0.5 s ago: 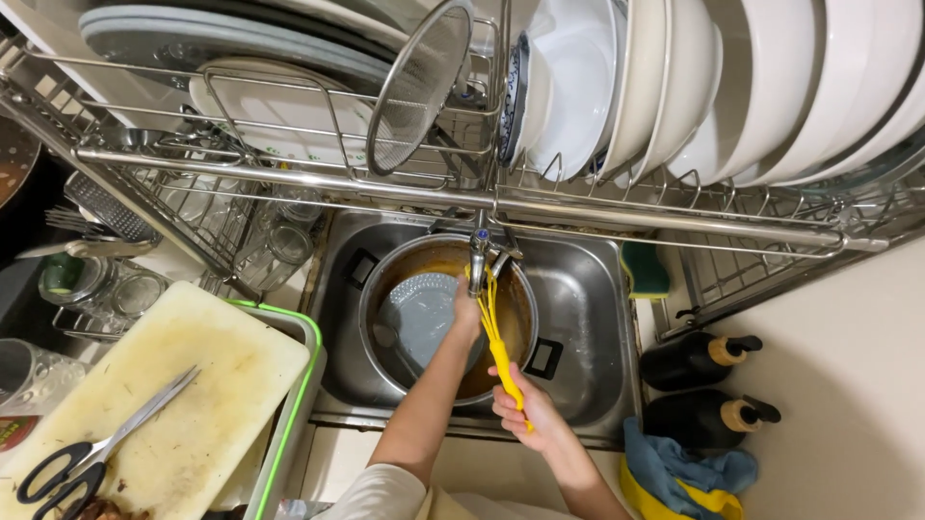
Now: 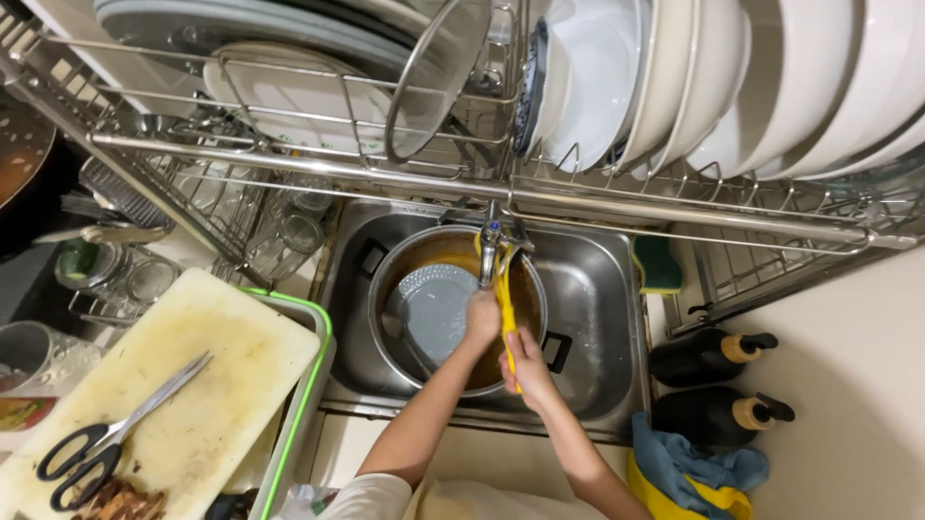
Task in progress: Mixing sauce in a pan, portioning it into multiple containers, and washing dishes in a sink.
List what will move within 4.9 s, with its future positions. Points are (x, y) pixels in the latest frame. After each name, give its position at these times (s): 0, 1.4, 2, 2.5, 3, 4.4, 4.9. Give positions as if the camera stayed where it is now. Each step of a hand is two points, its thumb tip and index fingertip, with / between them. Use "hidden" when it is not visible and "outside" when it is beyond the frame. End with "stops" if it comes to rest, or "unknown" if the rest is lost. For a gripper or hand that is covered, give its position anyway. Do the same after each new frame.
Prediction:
yellow whisk: (507, 315) (560, 346) (541, 300) stops
yellow and green sponge: (656, 264) (656, 264) (656, 264) (587, 293) (696, 338) (483, 286) (474, 327)
left hand: (500, 289)/(506, 292) (506, 290)/(506, 294) (506, 262)/(518, 250) (539, 302)/(536, 314) (707, 332)/(685, 333) (494, 275)/(486, 270) (442, 297)/(428, 305)
right hand: (510, 334)/(501, 335) (604, 393)/(594, 367) (605, 331)/(616, 311) (595, 312)/(601, 300) (743, 353)/(751, 318) (477, 248)/(482, 249) (480, 289)/(469, 298)

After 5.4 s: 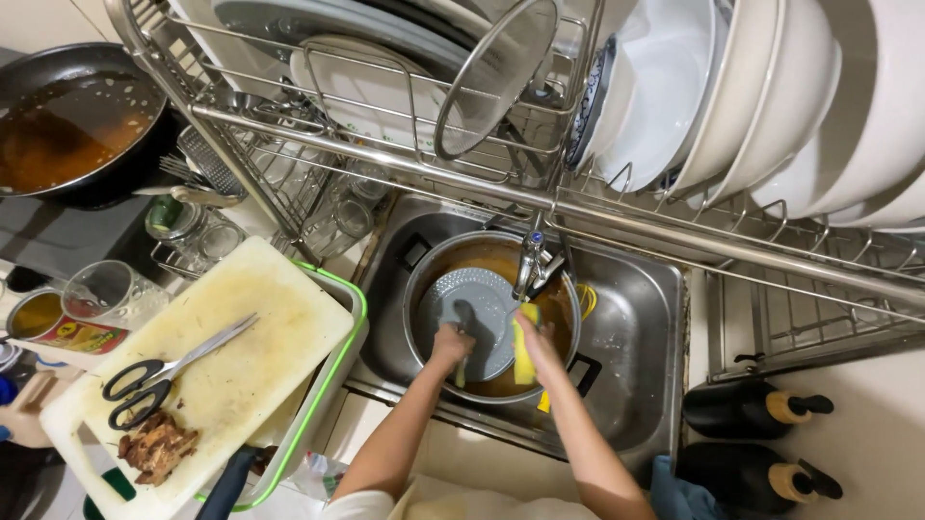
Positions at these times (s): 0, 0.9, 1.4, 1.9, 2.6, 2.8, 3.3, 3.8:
yellow and green sponge: (525, 344) (462, 285) (446, 303) (453, 302) (519, 329) (538, 346) (625, 394) (607, 375)
metal spoon: (462, 335) (442, 299) (451, 296) (463, 293) (509, 318) (529, 324) (634, 364) (589, 351)
left hand: (466, 336)/(457, 327) (459, 311)/(457, 311) (450, 316)/(447, 320) (458, 327)/(455, 339) (504, 310)/(512, 317) (515, 302)/(529, 311) (523, 280)/(522, 265) (523, 288)/(515, 277)
right hand: (513, 310)/(532, 321) (462, 265)/(461, 276) (469, 266)/(467, 274) (461, 274)/(464, 285) (509, 341)/(514, 345) (531, 352)/(538, 351) (623, 404)/(646, 393) (597, 400)/(617, 359)

